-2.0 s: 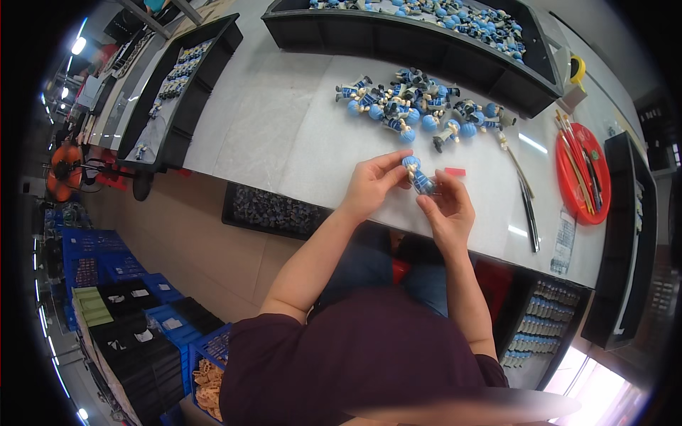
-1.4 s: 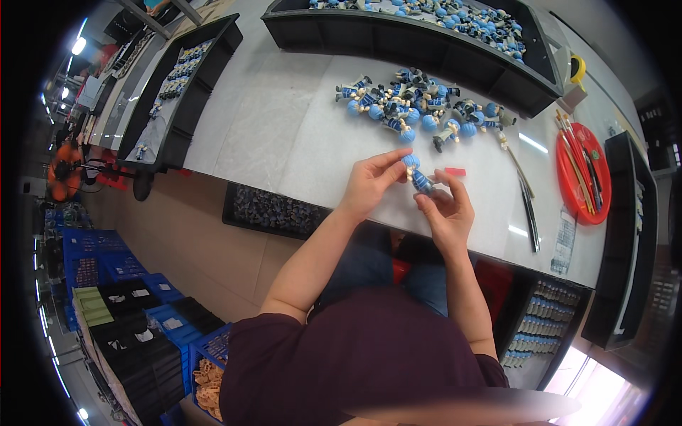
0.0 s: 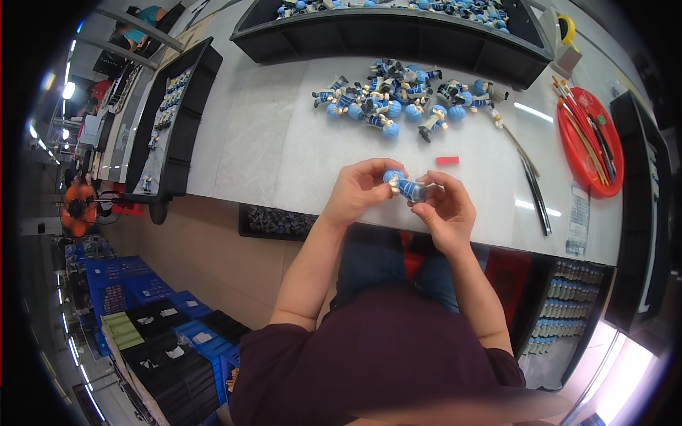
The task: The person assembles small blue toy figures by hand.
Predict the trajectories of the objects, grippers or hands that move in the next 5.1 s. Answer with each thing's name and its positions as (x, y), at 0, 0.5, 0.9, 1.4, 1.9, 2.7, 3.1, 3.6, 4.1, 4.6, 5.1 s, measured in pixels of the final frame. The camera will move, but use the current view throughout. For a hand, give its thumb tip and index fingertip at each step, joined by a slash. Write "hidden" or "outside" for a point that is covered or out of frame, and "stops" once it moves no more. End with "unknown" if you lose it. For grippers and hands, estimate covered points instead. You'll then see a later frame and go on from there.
blue-haired toy figure: (404, 186) (402, 188) (402, 183) (405, 175) (406, 174) (406, 172) (406, 175) (397, 175) (397, 174) (400, 184) (403, 188)
small red sanding block: (448, 161) (448, 161) (448, 161) (448, 161) (448, 161) (448, 161) (448, 161) (449, 156) (447, 173) (434, 178) (422, 183)
left hand: (392, 187)/(399, 167) (389, 192)/(397, 170) (389, 190)/(397, 166) (389, 165)/(396, 148) (390, 164)/(398, 150) (390, 172)/(389, 144) (404, 185)/(404, 159) (405, 183)/(404, 164) (407, 184)/(405, 165) (410, 191)/(408, 176) (412, 194)/(409, 179)
right hand: (413, 209)/(428, 173) (409, 213)/(424, 177) (408, 209)/(419, 176) (406, 200)/(420, 168) (408, 199)/(421, 168) (410, 196)/(428, 161) (414, 195)/(431, 161) (453, 167)/(456, 146) (449, 178)/(444, 159) (435, 180)/(438, 164) (427, 187)/(431, 177)

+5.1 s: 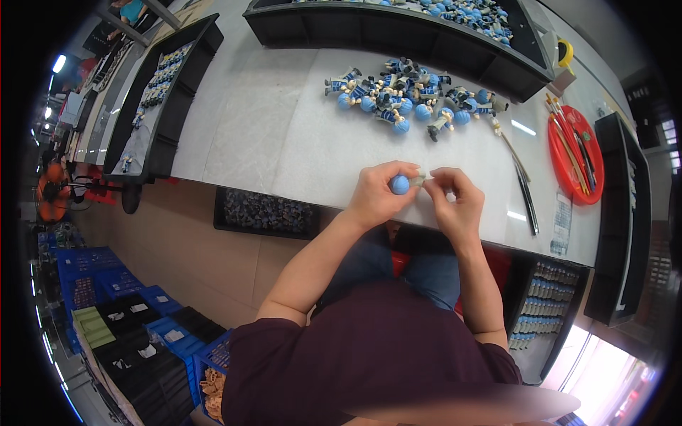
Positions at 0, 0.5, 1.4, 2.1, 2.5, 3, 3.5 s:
blue-haired toy figure: (408, 183) (408, 183) (411, 184) (410, 184) (459, 192) (552, 330) (523, 347)
small red sanding block: (427, 180) hidden hidden hidden (450, 168) stops
left hand: (417, 190)/(415, 175) (417, 189)/(415, 176) (418, 195)/(419, 174) (414, 199)/(414, 172) (408, 195)/(414, 163) (387, 176)/(395, 157) (389, 174)/(395, 158)
right hand: (432, 184)/(438, 175) (432, 182)/(441, 178) (424, 190)/(433, 169) (433, 183)/(437, 167) (468, 201)/(472, 183) (549, 336)/(552, 338) (523, 348)/(526, 349)

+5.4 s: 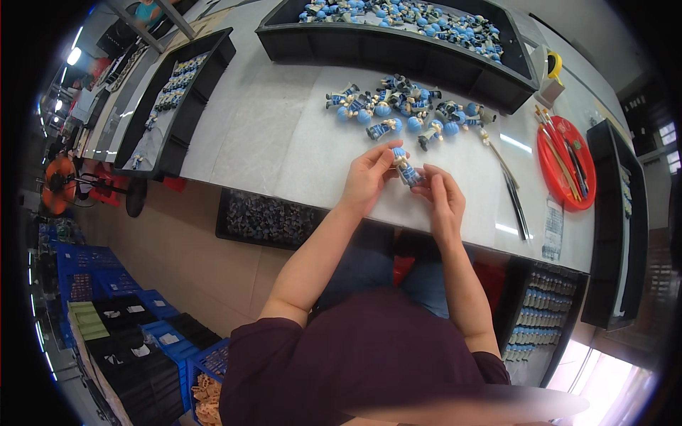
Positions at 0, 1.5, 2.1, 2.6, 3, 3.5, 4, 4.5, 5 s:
right hand: (429, 179)/(426, 166) (417, 184)/(421, 162) (418, 186)/(422, 164) (418, 190)/(422, 168) (420, 191)/(423, 170) (417, 192)/(424, 170) (417, 193)/(433, 165) (415, 190)/(432, 166) (442, 182)/(462, 161)

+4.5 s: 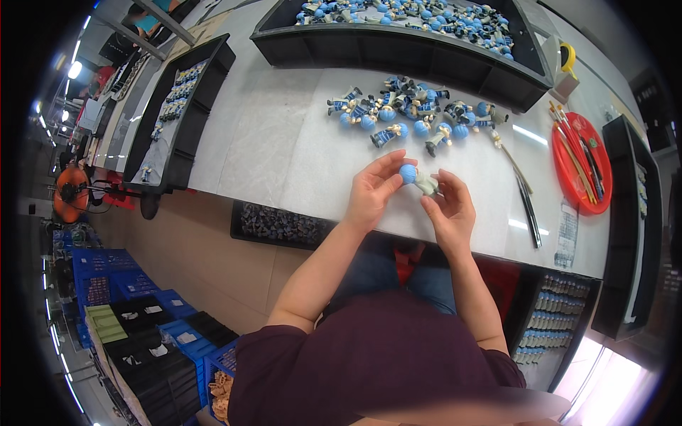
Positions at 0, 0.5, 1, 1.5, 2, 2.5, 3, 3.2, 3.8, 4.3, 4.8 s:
blue-haired toy figure: (419, 180) (404, 177) (407, 180) (409, 182) (413, 190) (412, 191) (413, 191) stops
left hand: (401, 177)/(403, 152) (412, 188)/(410, 169) (415, 187)/(412, 169) (418, 188)/(412, 173) (422, 194)/(415, 181) (421, 195)/(414, 182) (422, 194)/(415, 182) (423, 194)/(415, 182) (422, 194)/(416, 182) (426, 197)/(421, 184) (423, 205)/(419, 173)
right hand: (423, 200)/(440, 173) (451, 191)/(471, 169) (457, 180)/(455, 167) (451, 186)/(451, 173) (440, 185)/(449, 181) (436, 184)/(447, 184) (439, 184)/(450, 185) (437, 185)/(448, 187) (436, 187)/(447, 191) (448, 183)/(459, 187) (432, 200)/(441, 176)

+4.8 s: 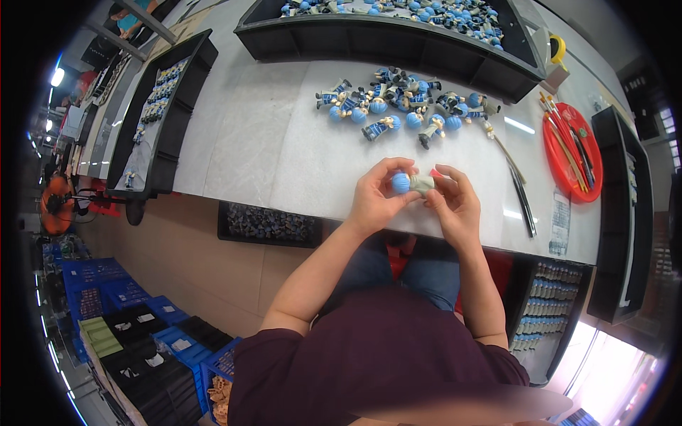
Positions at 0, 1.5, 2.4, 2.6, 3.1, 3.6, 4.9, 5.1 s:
left hand: (418, 198)/(414, 166) (419, 201)/(421, 179) (416, 193)/(412, 182) (417, 194)/(413, 183) (415, 195)/(413, 185) (417, 202)/(412, 167) (419, 200)/(425, 175) (416, 199)/(425, 173)
right hand: (428, 193)/(436, 169) (432, 197)/(441, 170) (443, 181)/(442, 170) (437, 179)/(441, 169) (442, 177)/(453, 172) (427, 197)/(428, 177) (445, 184)/(444, 174) (451, 185)/(449, 178)

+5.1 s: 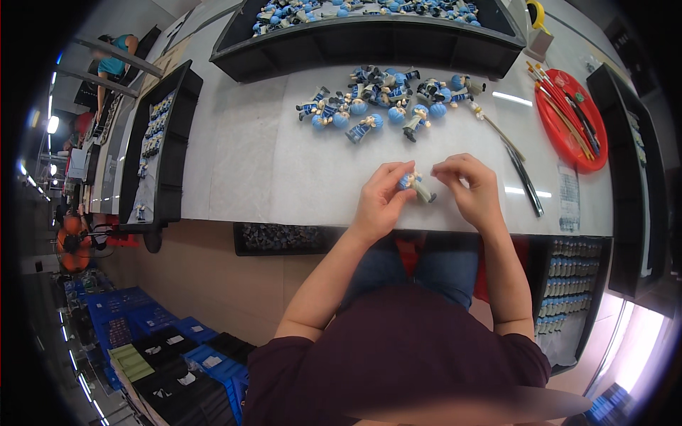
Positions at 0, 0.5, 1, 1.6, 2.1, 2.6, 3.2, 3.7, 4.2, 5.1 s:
blue-haired toy figure: (417, 185) (415, 186) (417, 186) (560, 217) (566, 328) hidden hidden hidden hidden hidden
blue-haired toy figure: (364, 128) (364, 128) (364, 128) hidden hidden hidden (364, 128) (385, 139) (393, 164) (392, 166)
left hand: (411, 194)/(415, 166) (411, 193)/(416, 167) (415, 199)/(409, 165) (395, 192)/(389, 162) (385, 182)/(386, 159) (386, 189)/(388, 167) (378, 138)/(376, 122) (389, 152)/(383, 130) (378, 158)/(383, 140) (370, 157)/(378, 144)
right hand: (444, 175)/(440, 168) (431, 185)/(424, 177) (430, 197)/(434, 182) (560, 231)/(568, 223) (563, 331)/(567, 332) (559, 316)/(561, 320) (596, 295)/(602, 296) (434, 195)/(440, 171) (401, 183)/(398, 161) (410, 178)/(404, 162)

